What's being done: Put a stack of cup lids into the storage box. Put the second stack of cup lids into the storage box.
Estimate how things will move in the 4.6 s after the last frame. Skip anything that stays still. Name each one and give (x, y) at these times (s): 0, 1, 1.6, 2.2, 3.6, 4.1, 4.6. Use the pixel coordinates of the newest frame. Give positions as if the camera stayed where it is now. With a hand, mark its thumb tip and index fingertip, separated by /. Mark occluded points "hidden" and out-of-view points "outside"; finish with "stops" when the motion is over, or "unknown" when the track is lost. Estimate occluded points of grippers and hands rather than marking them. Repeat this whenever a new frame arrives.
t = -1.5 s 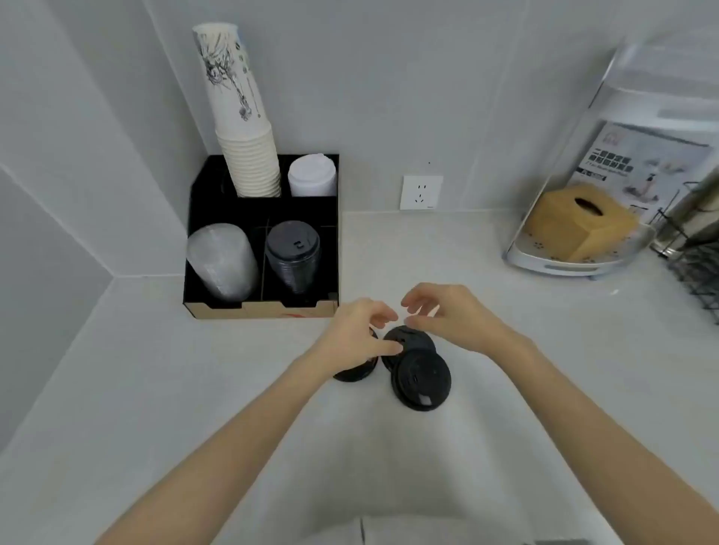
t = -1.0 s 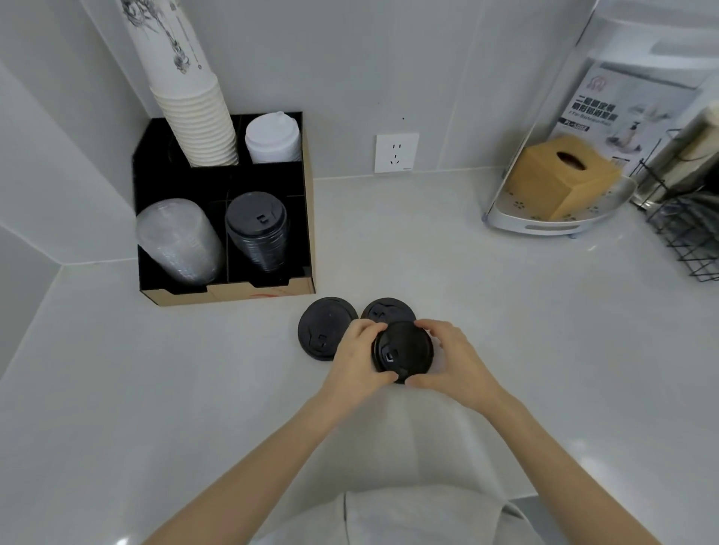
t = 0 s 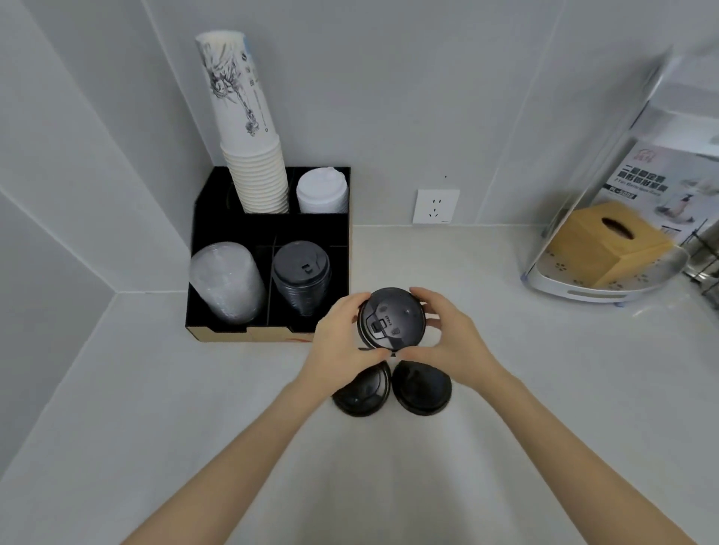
stack of black cup lids: (392, 319) (298, 259) (300, 261) (300, 261) hidden hidden hidden
stack of black cup lids: (362, 389) (362, 389) (362, 389) (360, 379) (307, 261) (298, 259) (299, 261)
left hand: (393, 349)/(376, 294) (306, 281)/(280, 249) (306, 286)/(270, 244) (361, 400)/(341, 347) (316, 286)/(283, 242) (306, 277)/(277, 244) (307, 280)/(280, 247)
right hand: (396, 355)/(405, 290) (307, 278)/(315, 240) (320, 279)/(333, 238) (379, 399)/(374, 342) (316, 294)/(323, 238) (303, 283)/(312, 237) (304, 286)/(314, 242)

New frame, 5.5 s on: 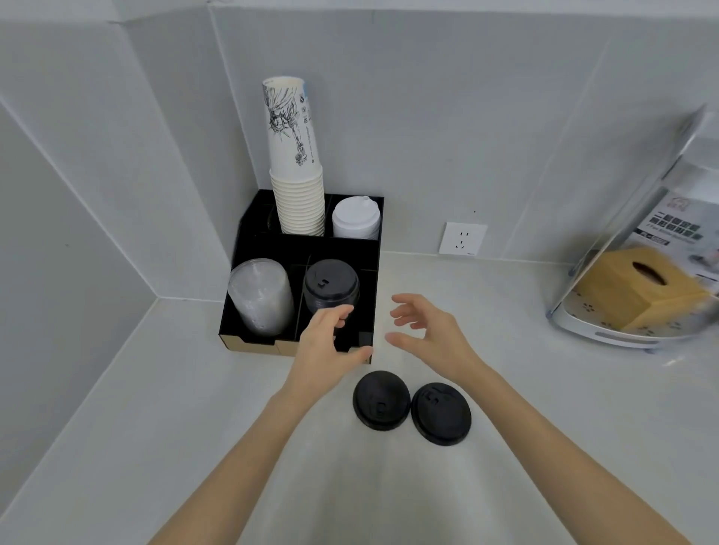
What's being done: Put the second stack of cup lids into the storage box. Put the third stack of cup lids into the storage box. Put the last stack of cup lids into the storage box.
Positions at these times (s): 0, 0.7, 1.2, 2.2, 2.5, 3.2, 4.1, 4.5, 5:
stack of black cup lids: (381, 400) (385, 397) (381, 387) (333, 267) (328, 272) (330, 280) stops
left hand: (372, 347)/(354, 303) (387, 429)/(373, 374) (384, 417)/(372, 367) (337, 290)/(313, 250) (335, 292)/(311, 258) (336, 302)/(311, 266) (407, 345)/(394, 308) (433, 436)/(419, 377) (432, 435)/(426, 387)
right hand: (386, 335)/(390, 299) (392, 429)/(391, 373) (390, 415)/(389, 365) (341, 292)/(350, 249) (335, 294)/(345, 254) (338, 302)/(349, 263) (416, 336)/(415, 313) (446, 441)/(457, 379) (446, 441)/(451, 388)

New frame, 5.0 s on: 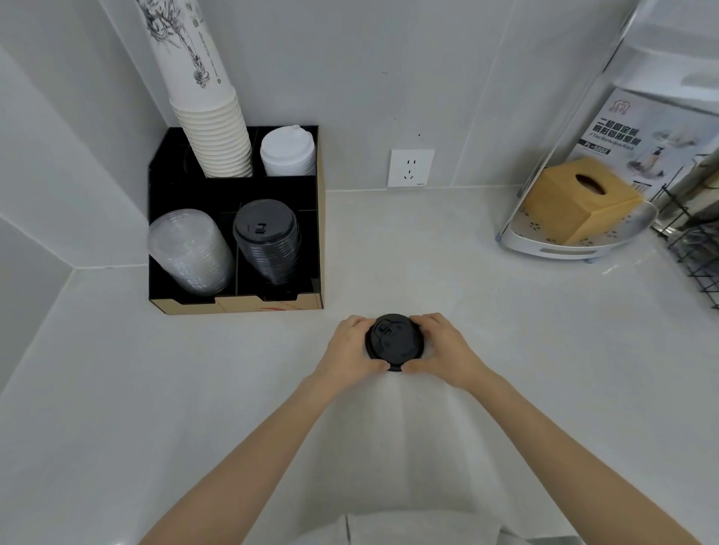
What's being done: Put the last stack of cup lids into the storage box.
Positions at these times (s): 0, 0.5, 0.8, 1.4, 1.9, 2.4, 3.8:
stack of black cup lids: (394, 340) (374, 298) (338, 250) (263, 211) (260, 217) stops
left hand: (387, 366)/(380, 323) (372, 324)/(361, 277) (337, 277)/(319, 229) (268, 236)/(244, 202) (262, 237)/(237, 209) (263, 239)/(237, 211) (248, 235)/(234, 219)
right hand: (402, 370)/(404, 320) (381, 328)/(386, 277) (348, 279)/(354, 225) (271, 235)/(285, 189) (266, 238)/(280, 195) (266, 239)/(283, 193) (282, 243)/(286, 212)

